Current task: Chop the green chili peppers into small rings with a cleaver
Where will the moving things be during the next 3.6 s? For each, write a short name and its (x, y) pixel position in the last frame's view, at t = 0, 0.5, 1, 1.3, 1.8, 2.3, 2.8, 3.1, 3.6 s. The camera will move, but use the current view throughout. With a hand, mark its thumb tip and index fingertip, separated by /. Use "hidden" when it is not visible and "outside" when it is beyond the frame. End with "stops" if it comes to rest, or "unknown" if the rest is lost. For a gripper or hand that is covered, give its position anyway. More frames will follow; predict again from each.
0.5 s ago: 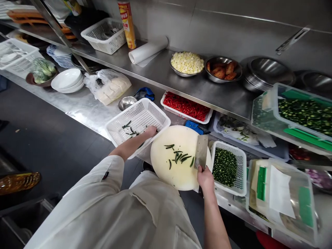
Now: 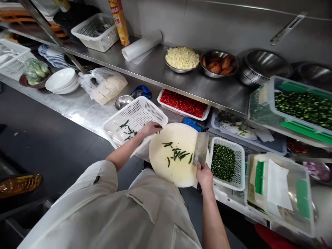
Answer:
handful of green chili peppers: (158, 127) (153, 130) (142, 136) (140, 142) (137, 136) (147, 130) (138, 125) (136, 121) (147, 129)
left hand: (161, 131)/(161, 130) (154, 131)/(154, 130) (141, 135)/(143, 134) (139, 145)/(140, 140) (138, 138)/(138, 137) (149, 131)/(150, 130) (142, 122)/(140, 123) (139, 120)/(138, 120) (151, 128)/(149, 129)

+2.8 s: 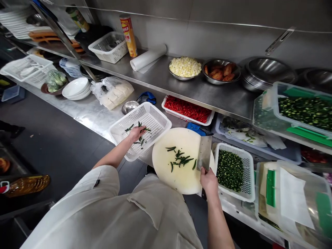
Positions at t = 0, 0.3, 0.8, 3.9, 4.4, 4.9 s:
handful of green chili peppers: (143, 129) (140, 125) (151, 132) hidden hidden hidden
left hand: (146, 126)/(145, 127) (143, 124)/(143, 124) (155, 132)/(153, 133) (134, 128)/(132, 125) (126, 133)/(126, 129) (131, 137)/(130, 134)

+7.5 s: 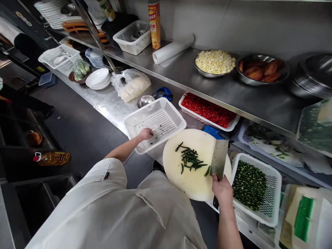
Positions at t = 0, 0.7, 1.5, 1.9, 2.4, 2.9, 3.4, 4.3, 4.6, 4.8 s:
steel cleaver: (219, 160) (220, 160) (220, 160) (218, 158) (219, 159) (220, 160) (218, 158) (219, 172) (224, 174) (228, 172)
pile of green chili peppers: (191, 158) (191, 158) (191, 158) (191, 158) (191, 158) (191, 158) (191, 158) (206, 167) (208, 163) (212, 169)
left hand: (150, 135)/(152, 134) (147, 132)/(147, 132) (152, 137)/(152, 137) (156, 140)/(156, 139) (164, 132)/(162, 134) (155, 135)/(154, 134) (151, 142)/(153, 141) (207, 171)/(208, 155) (206, 168)/(210, 153) (210, 174)/(214, 158)
right hand: (214, 174)/(217, 175) (213, 174)/(216, 174) (213, 174)/(216, 175) (212, 173)/(214, 173) (212, 173)/(214, 173) (213, 174)/(215, 174) (213, 173)/(214, 172) (217, 190)/(212, 190) (221, 192)/(215, 190) (226, 191)/(221, 190)

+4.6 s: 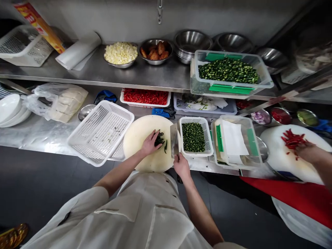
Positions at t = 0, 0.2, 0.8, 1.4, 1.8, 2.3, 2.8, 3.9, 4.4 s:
steel cleaver: (174, 141) (176, 138) (175, 136) (170, 129) (168, 128) (161, 125) (158, 126) (157, 127) (155, 128)
left hand: (162, 144)/(159, 131) (167, 147)/(164, 133) (163, 143)/(160, 129) (165, 141)/(165, 134) (163, 144)/(164, 138) (162, 145)/(165, 139) (161, 144)/(163, 141) (159, 145)/(160, 143) (158, 146)/(159, 144)
right hand: (176, 155)/(174, 156) (179, 152)/(177, 153) (179, 149)/(178, 149) (176, 142)/(176, 141) (174, 140)/(174, 140) (168, 135)/(168, 136) (166, 137)/(167, 138) (163, 138)/(164, 139) (161, 141)/(163, 142)

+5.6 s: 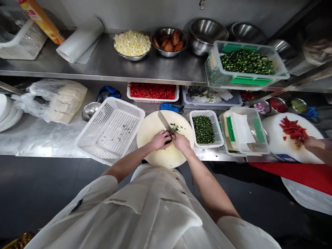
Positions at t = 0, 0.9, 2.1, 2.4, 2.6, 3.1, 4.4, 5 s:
steel cleaver: (166, 124) (165, 124) (175, 125) (172, 124) (169, 123) (166, 122) (162, 125) (160, 126)
left hand: (170, 143)/(171, 141) (167, 141)/(163, 128) (173, 138)/(173, 137) (172, 139)/(173, 137) (171, 140)/(172, 138) (170, 142)/(170, 140) (164, 144)/(166, 141) (163, 144)/(163, 143)
right hand: (173, 137)/(174, 138) (170, 134)/(171, 135) (182, 137)/(182, 137) (179, 136)/(178, 137) (177, 135)/(176, 136) (174, 134)/(174, 136) (168, 136)/(169, 138) (167, 138)/(168, 140)

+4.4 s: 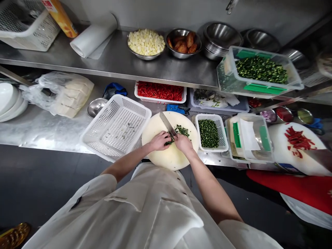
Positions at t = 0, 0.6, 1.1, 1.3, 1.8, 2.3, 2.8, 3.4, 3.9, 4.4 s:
steel cleaver: (168, 125) (166, 127) (171, 130) (181, 129) (176, 125) (176, 127) (173, 123) (171, 125) (170, 127) (165, 127)
pile of green chili peppers: (169, 140) (167, 141) (167, 141) (175, 137) (177, 137) (175, 138) (174, 138) (173, 139) (170, 141) (169, 142)
left hand: (169, 144)/(171, 142) (168, 145)/(168, 144) (169, 145)/(166, 132) (177, 142)/(175, 130) (176, 142)/(177, 139) (175, 141)/(176, 139) (174, 143)/(175, 140) (172, 143)/(173, 142) (170, 145)/(171, 144) (167, 145)/(169, 145)
right hand: (174, 137)/(174, 138) (173, 139)/(173, 140) (178, 141)/(177, 142) (187, 141)/(185, 141) (185, 139)/(183, 139) (182, 139)/(181, 140) (179, 137)/(178, 138) (177, 139)/(177, 140) (174, 140)/(175, 141) (172, 141)/(172, 142)

